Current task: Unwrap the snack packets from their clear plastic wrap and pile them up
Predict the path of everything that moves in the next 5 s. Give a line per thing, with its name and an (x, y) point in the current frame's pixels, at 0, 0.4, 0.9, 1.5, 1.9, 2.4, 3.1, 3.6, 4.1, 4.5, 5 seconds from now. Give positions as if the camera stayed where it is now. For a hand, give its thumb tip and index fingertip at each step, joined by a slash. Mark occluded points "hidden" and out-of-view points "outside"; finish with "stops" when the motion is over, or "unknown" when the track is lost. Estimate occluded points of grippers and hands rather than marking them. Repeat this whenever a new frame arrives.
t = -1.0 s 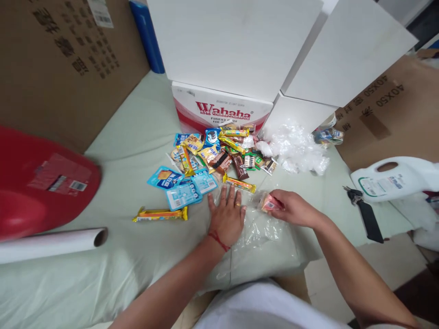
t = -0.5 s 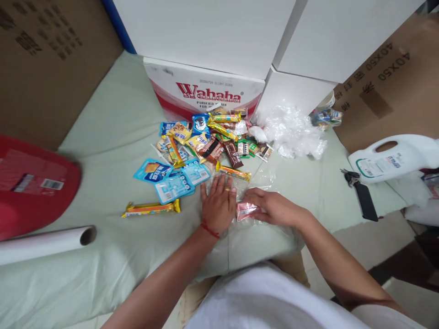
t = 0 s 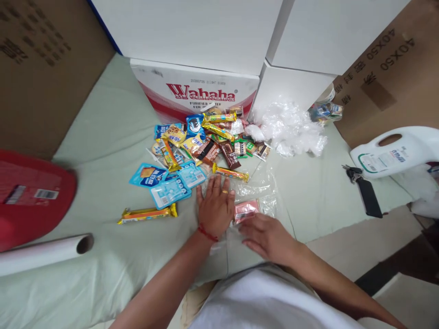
pink snack packet with biscuit picture: hidden hidden (244, 128) (244, 128) (250, 126) (261, 122) (241, 213) (242, 214) (247, 212) (256, 210) (257, 200)
right hand: (246, 242)/(239, 234) (271, 232)/(265, 234) (249, 129)/(254, 131) (256, 121)/(256, 122) (242, 138)/(246, 128) (274, 118)/(269, 121) (240, 225)/(238, 202) (246, 223)/(237, 206) (252, 222)/(245, 204) (260, 218)/(250, 204) (258, 205)/(251, 191)

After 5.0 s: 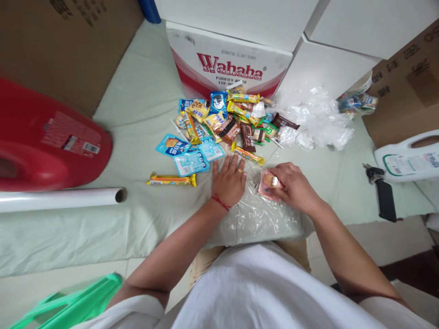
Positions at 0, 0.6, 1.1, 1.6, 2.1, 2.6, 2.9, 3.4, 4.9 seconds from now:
pink snack packet with biscuit picture: (270, 183) (265, 188) (273, 186) (253, 192) (255, 190) (255, 190) (255, 190) (255, 190) (259, 189)
clear plastic wrap sheet: (261, 205) (261, 205) (261, 205) (261, 205) (261, 205) (261, 200) (265, 200) (253, 182) (258, 181)
yellow snack bar: (248, 154) (248, 154) (248, 154) (248, 154) (248, 154) (248, 154) (248, 154) (248, 154) (248, 127)
left hand: (246, 173)/(245, 159) (247, 175)/(245, 160) (247, 172)/(246, 160) (244, 168)/(244, 161) (233, 170)/(237, 162) (228, 241)/(231, 237) (225, 230)/(231, 232) (212, 174)/(211, 173) (256, 196)/(262, 187)
right hand: (272, 186)/(267, 173) (270, 197)/(266, 181) (277, 195)/(268, 182) (254, 200)/(247, 185) (273, 227)/(266, 211) (288, 232)/(281, 230) (293, 220)/(287, 220) (276, 175)/(275, 177) (255, 135)/(255, 128)

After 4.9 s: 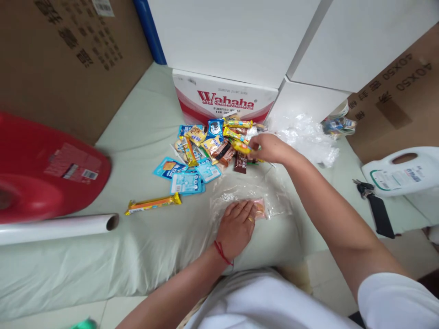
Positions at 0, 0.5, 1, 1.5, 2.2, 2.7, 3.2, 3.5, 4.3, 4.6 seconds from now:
pink snack packet with biscuit picture: (255, 208) (253, 207) (252, 208) (250, 209) (255, 206) (257, 207) (257, 206) (257, 205) (258, 204) (260, 196)
clear plastic wrap sheet: (252, 201) (252, 204) (232, 206) (253, 212) (265, 207) (260, 207) (259, 206) (252, 198) (260, 204) (260, 198)
left hand: (253, 216)/(258, 206) (254, 218)/(258, 209) (253, 221)/(256, 216) (219, 199)/(213, 181) (247, 212)/(249, 214) (246, 223)/(253, 206) (251, 222)/(258, 209) (245, 226)/(254, 204) (253, 216)/(258, 198) (256, 194)/(262, 195)
right hand: (249, 156)/(249, 150) (244, 187)/(246, 183) (252, 209)/(244, 209) (251, 228)/(235, 219) (249, 233)/(242, 227) (273, 202)/(276, 190) (270, 204)/(274, 208) (251, 213)/(247, 202) (279, 226)/(273, 226) (283, 210)/(271, 202)

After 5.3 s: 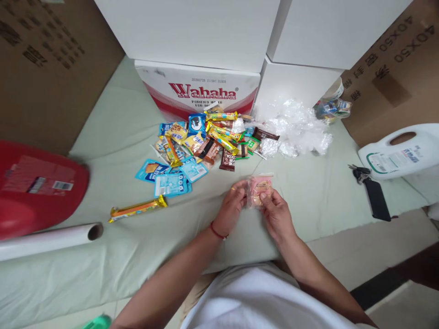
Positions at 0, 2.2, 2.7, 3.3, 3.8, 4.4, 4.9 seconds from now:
pink snack packet with biscuit picture: (261, 191) (332, 101) stops
clear plastic wrap sheet: (259, 191) (332, 101) stops
clear plastic wrap sheet: hidden hidden (272, 146) (245, 187) (248, 180) (244, 183) (240, 187)
left hand: (246, 189)/(251, 184) (242, 202)/(227, 210) (245, 192)/(244, 191) (250, 189)/(245, 192) (241, 183)/(240, 185) (231, 180)/(231, 178) (242, 184)/(233, 188)
right hand: (262, 193)/(261, 190) (293, 150)/(294, 151) (275, 150)/(278, 155) (251, 198)/(247, 199) (254, 179)/(254, 182) (262, 176)/(263, 182) (251, 187)/(246, 181)

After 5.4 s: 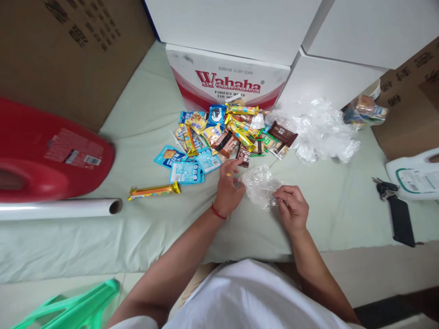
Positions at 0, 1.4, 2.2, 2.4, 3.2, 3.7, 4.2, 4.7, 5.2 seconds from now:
clear plastic wrap sheet: (260, 186) (252, 193) (256, 196) (256, 196) (258, 203) (249, 202) (257, 226) (254, 205) (274, 220)
left hand: (247, 184)/(244, 170) (239, 172)/(235, 174) (258, 197)/(251, 196) (266, 204)/(261, 195) (234, 166)/(226, 169) (240, 170)/(234, 173) (248, 181)/(235, 156) (236, 173)/(236, 176) (247, 183)/(246, 197)
right hand: (280, 197)/(272, 196) (285, 214)/(285, 205) (279, 187)/(269, 184) (277, 186)/(267, 182) (293, 205)/(293, 202) (263, 219)/(256, 208) (279, 187)/(280, 189) (291, 197)/(290, 200) (281, 209)/(297, 188)

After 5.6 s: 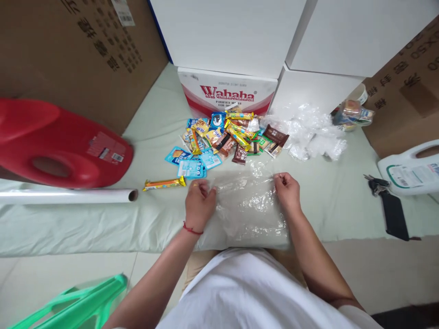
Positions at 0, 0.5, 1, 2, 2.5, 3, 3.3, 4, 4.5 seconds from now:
clear plastic wrap sheet: (248, 205) (259, 207) (247, 206) stops
dark brown snack packet: (241, 154) (241, 154) (240, 149) (273, 131) (269, 134) (285, 132) (275, 213) (280, 185) (250, 190)
dark brown snack packet: (276, 135) (276, 135) (276, 135) (275, 129) (272, 133) (288, 130) (280, 206) (284, 182) (250, 193)
left hand: (213, 186)/(208, 185) (241, 185)/(241, 180) (248, 201)/(241, 176) (237, 224)/(235, 183) (238, 225)/(231, 188) (238, 231)/(230, 191) (240, 226)/(227, 189) (227, 234)/(225, 214) (225, 229)/(223, 220)
right hand: (275, 176)/(274, 179) (279, 182)/(279, 180) (233, 154)/(246, 147) (278, 138)/(281, 131) (274, 142)/(277, 130) (282, 143)/(288, 134) (279, 210)/(274, 209) (280, 192)/(277, 186) (256, 201)/(256, 191)

